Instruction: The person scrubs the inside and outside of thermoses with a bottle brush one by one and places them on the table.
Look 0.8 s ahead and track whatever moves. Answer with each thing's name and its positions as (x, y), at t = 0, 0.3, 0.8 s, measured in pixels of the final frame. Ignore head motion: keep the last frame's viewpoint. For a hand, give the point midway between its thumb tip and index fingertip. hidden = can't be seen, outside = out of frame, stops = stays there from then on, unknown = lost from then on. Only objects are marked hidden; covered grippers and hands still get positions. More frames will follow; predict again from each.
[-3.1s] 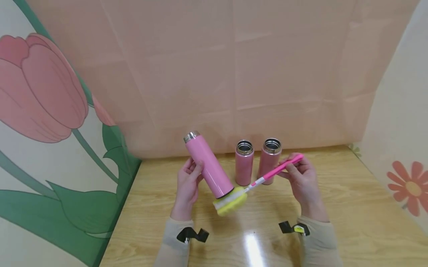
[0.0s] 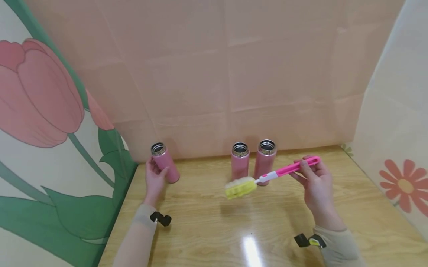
right hand: (310, 160) (308, 159) (318, 154)

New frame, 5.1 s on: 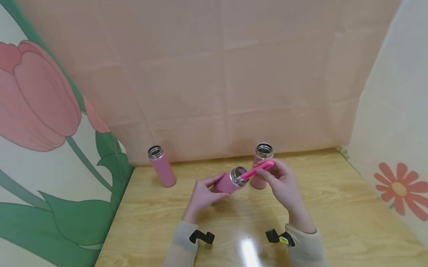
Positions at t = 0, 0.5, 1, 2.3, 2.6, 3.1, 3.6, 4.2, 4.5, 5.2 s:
bottle brush with pink handle and yellow sponge: (243, 177) (244, 179) (249, 179) (258, 174) (262, 173) (263, 177) (260, 177) (236, 180) (236, 183) (238, 183)
left hand: (235, 183) (236, 185) (237, 187) (232, 186) (232, 186) (230, 188) (227, 186) (228, 186) stops
right hand: (265, 167) (268, 170) (276, 167) (294, 160) (298, 161) (302, 163) (297, 168) (263, 174) (259, 179) (262, 178)

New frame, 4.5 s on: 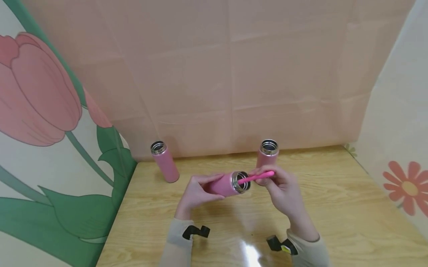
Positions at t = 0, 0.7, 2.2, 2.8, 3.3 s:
bottle brush with pink handle and yellow sponge: (241, 182) (242, 182) (258, 179) (264, 175) (270, 175)
right hand: (265, 177) (268, 176) (294, 165) (305, 165) (311, 166)

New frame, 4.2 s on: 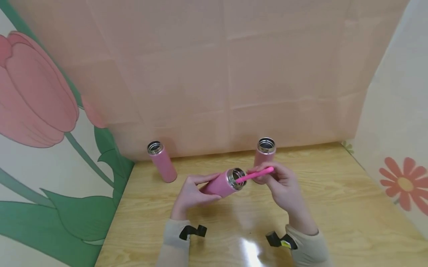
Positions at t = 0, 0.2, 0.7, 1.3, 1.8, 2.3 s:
bottle brush with pink handle and yellow sponge: (239, 180) (237, 180) (240, 175) (247, 176) (273, 174) (275, 171)
right hand: (267, 174) (264, 173) (265, 169) (279, 162) (313, 159) (317, 157)

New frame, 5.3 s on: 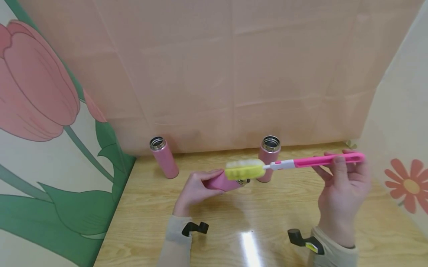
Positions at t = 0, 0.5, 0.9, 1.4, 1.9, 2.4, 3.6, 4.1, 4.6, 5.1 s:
pink thermos: (224, 182) (226, 181) (227, 181) (227, 179) (226, 178) (225, 176) (221, 169) stops
bottle brush with pink handle and yellow sponge: (294, 163) (292, 160) (292, 159) (294, 157) (296, 157) (296, 156) (293, 164) (292, 170) (300, 170) (303, 168)
left hand: (232, 182) (233, 183) (233, 182) (232, 182) (232, 181) (231, 178) (227, 171) stops
right hand: (347, 152) (344, 151) (344, 152) (345, 152) (348, 152) (347, 152) (336, 158) (334, 167) (350, 164) (355, 159)

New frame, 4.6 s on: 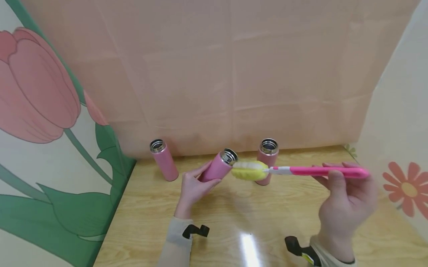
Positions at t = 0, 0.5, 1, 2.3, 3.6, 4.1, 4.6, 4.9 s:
pink thermos: (217, 168) (218, 169) (217, 171) (224, 176) (221, 174) (219, 172) (219, 172) (222, 174)
bottle brush with pink handle and yellow sponge: (296, 171) (299, 168) (293, 164) (276, 154) (268, 170) (265, 176) (263, 182) (266, 174)
left hand: (224, 170) (225, 171) (227, 173) (226, 167) (223, 163) (220, 162) (221, 163) (224, 163)
right hand: (344, 164) (349, 159) (347, 158) (320, 151) (306, 153) (300, 156) (295, 159) (301, 155)

